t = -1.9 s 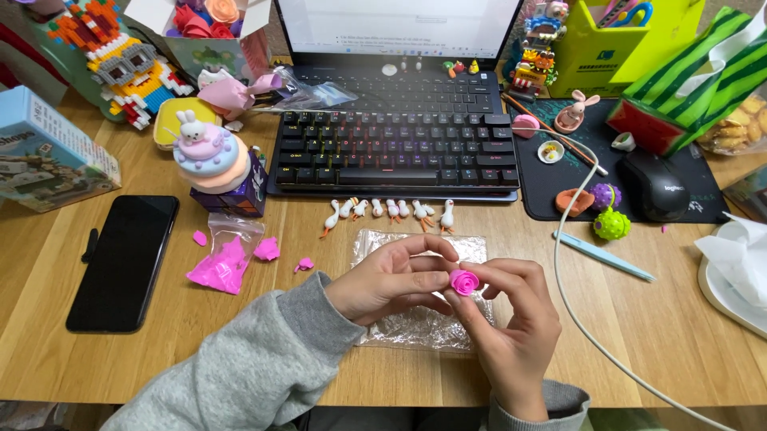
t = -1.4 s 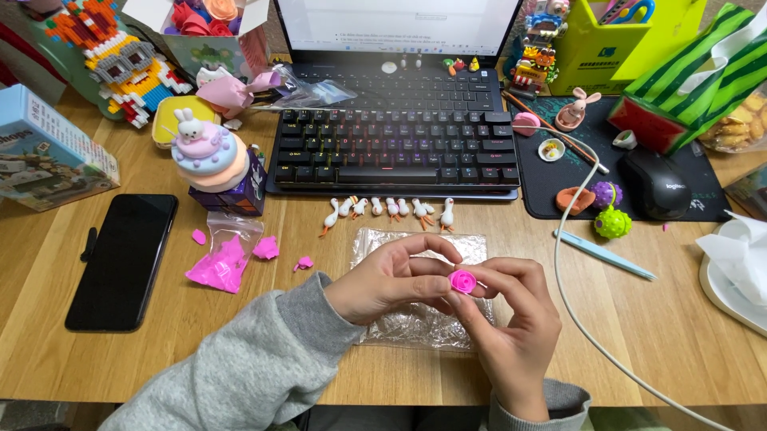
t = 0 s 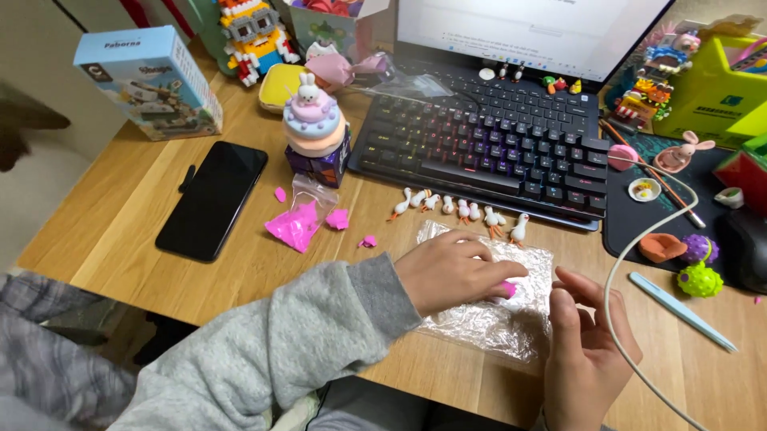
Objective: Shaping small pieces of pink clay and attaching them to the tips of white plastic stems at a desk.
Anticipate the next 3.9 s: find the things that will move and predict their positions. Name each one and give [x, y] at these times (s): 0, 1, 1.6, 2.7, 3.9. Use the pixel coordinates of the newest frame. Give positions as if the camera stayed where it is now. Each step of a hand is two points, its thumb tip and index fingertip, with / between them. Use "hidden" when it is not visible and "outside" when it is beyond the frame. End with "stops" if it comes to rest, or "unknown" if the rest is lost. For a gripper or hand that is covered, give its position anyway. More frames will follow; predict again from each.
pink clay lump: [338, 219] [450, 294] [485, 309] [490, 324] [491, 305]
left hand: [512, 295]/[519, 268] [446, 287]/[443, 286] [482, 308]/[457, 315] [491, 342]/[499, 309] [482, 318]/[496, 297]
right hand: [561, 289]/[563, 273] [497, 311]/[489, 288] [482, 322]/[478, 319] [516, 325]/[503, 368] [492, 311]/[488, 332]

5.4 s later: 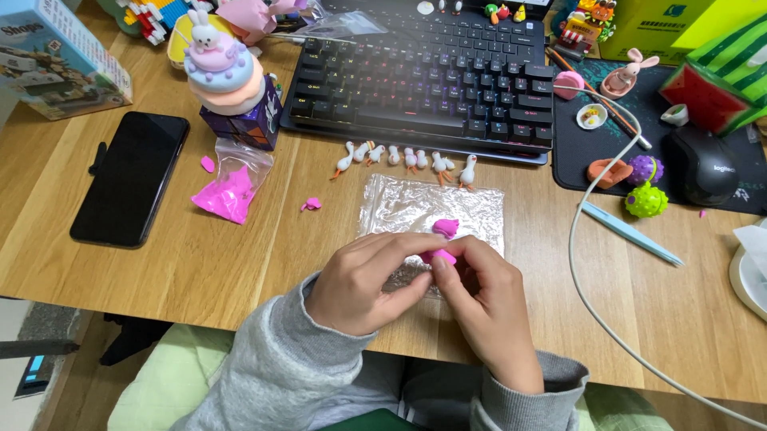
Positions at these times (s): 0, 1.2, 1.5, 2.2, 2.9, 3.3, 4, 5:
pink clay lump: [439, 256] [403, 242] [311, 203] [268, 192] [281, 200] [282, 196] [288, 203] [288, 203]
small pink clay petal piece: hidden [494, 231] [476, 229] [475, 240] [481, 235] [471, 233] hidden [485, 243]
left hand: [430, 267]/[442, 241] [416, 244]/[419, 224] [320, 201]/[317, 186] [280, 197]/[265, 188] [288, 207]/[279, 192] [284, 198]/[276, 181] [462, 234]/[469, 211] [481, 251]/[503, 238]
right hand: [438, 259]/[431, 266] [513, 232]/[507, 221] [483, 234]/[484, 234] [491, 237]/[477, 225] [477, 238]/[468, 217] [465, 238]/[458, 231] [498, 240]/[459, 268] [481, 246]/[466, 237]

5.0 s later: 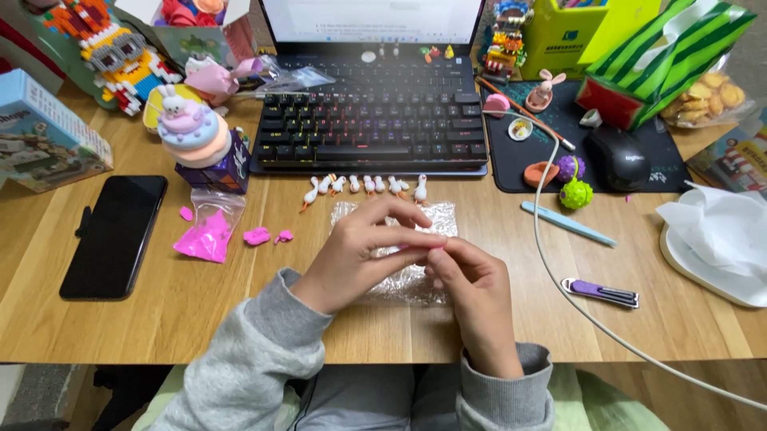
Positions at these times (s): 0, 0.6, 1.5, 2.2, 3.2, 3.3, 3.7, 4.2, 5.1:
small pink clay petal piece: [434, 248] [367, 218] [248, 164] hidden hidden hidden [381, 277] [373, 293] [355, 288]
left hand: [429, 254]/[442, 239] [438, 245]/[442, 232] [247, 169]/[264, 155] [214, 193]/[269, 211] [376, 258]/[413, 291] [366, 256]/[409, 271] [346, 232]/[392, 215] [308, 240]/[386, 211] [274, 222]/[344, 182]
right hand: [433, 251]/[421, 246] [446, 244]/[440, 282] [324, 258]/[321, 251] [306, 239]/[292, 224] [395, 278]/[389, 263] [454, 280]/[425, 287] [390, 280]/[390, 267] [374, 321]/[370, 263] [375, 330]/[361, 287]

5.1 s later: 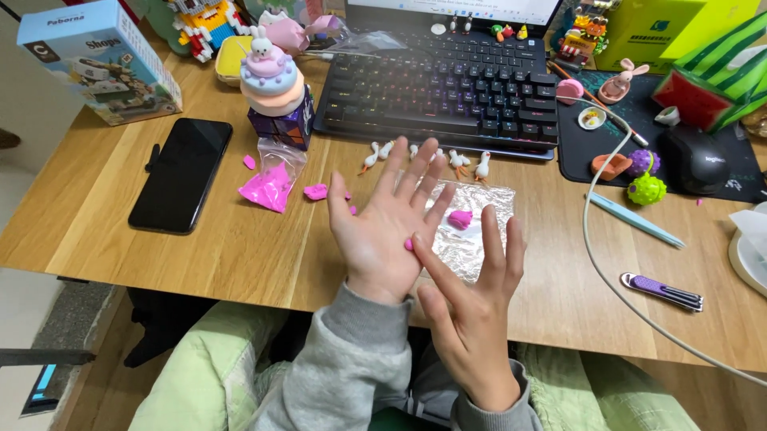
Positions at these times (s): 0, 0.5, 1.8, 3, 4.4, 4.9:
small pink clay petal piece: [409, 244] hidden [424, 264] [473, 247] [463, 236] [457, 235]
left hand: [336, 169]/[406, 141] [366, 172]/[439, 151] [377, 179]/[452, 149] [467, 249]/[471, 231] [456, 248]/[465, 226] [450, 246]/[455, 224]
right hand: [427, 285]/[416, 243] [410, 296]/[404, 244] [431, 274]/[429, 259] [477, 251]/[470, 245] [468, 240]/[456, 240] [461, 240]/[450, 231]

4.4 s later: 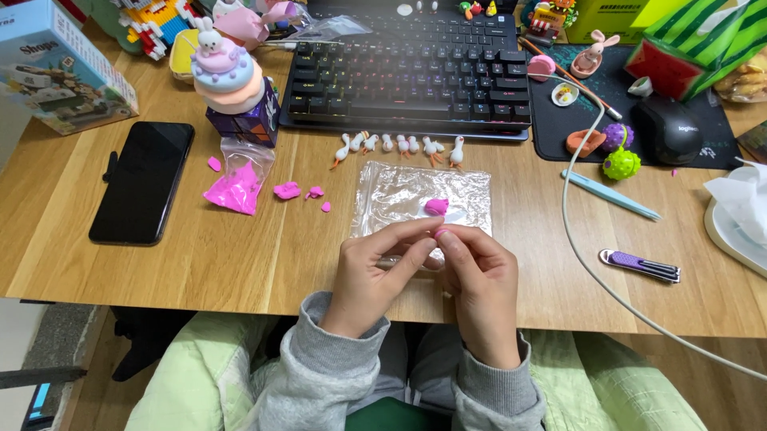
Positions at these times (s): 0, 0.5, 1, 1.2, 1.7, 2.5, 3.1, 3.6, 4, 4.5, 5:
small pink clay petal piece: [440, 232] [433, 232] [433, 234] [430, 231] [435, 234] [420, 221] [421, 218] [438, 231] [435, 232] [437, 235] [444, 236]
left hand: [432, 247]/[440, 223] [426, 244]/[429, 221] [429, 244]/[432, 221] [429, 241]/[433, 212] [433, 236]/[433, 206] [415, 230]/[411, 209] [417, 230]/[421, 214] [429, 235]/[440, 223] [430, 240]/[434, 219] [427, 240]/[432, 222] [441, 246]/[440, 231]
right hand: [446, 235]/[434, 236] [438, 236]/[426, 227] [448, 232]/[429, 220] [437, 228]/[428, 218] [447, 229]/[430, 215] [439, 253]/[440, 206] [430, 256]/[434, 205] [436, 234]/[436, 208] [442, 233]/[439, 221] [433, 235]/[435, 219] [445, 235]/[442, 222]

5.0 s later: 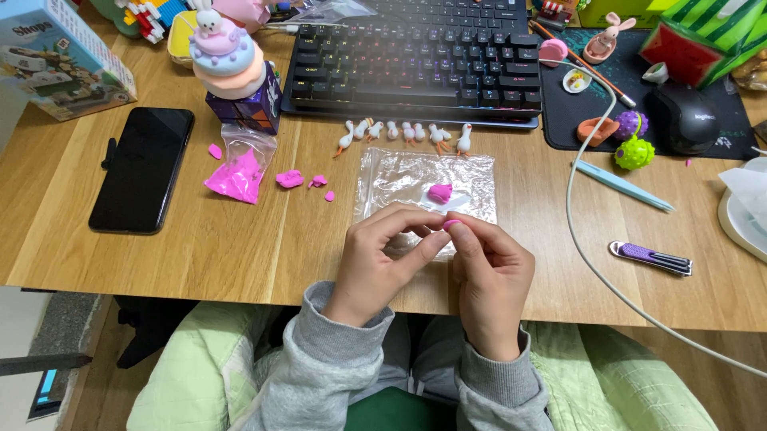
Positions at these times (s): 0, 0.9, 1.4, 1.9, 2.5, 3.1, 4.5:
small pink clay petal piece: [451, 224] [455, 225] [447, 215] [479, 131] [466, 165] [459, 170] [452, 179]
left hand: [447, 234]/[447, 219] [442, 233]/[450, 226] [440, 221]/[447, 216] [466, 138]/[470, 124] [461, 177]/[468, 164] [453, 193]/[460, 175] [450, 184]/[459, 183]
right hand: [451, 223]/[449, 210] [448, 225]/[449, 213] [440, 217]/[443, 196] [480, 131]/[478, 116] [468, 168]/[465, 152] [457, 170]/[458, 159] [454, 182]/[453, 163]

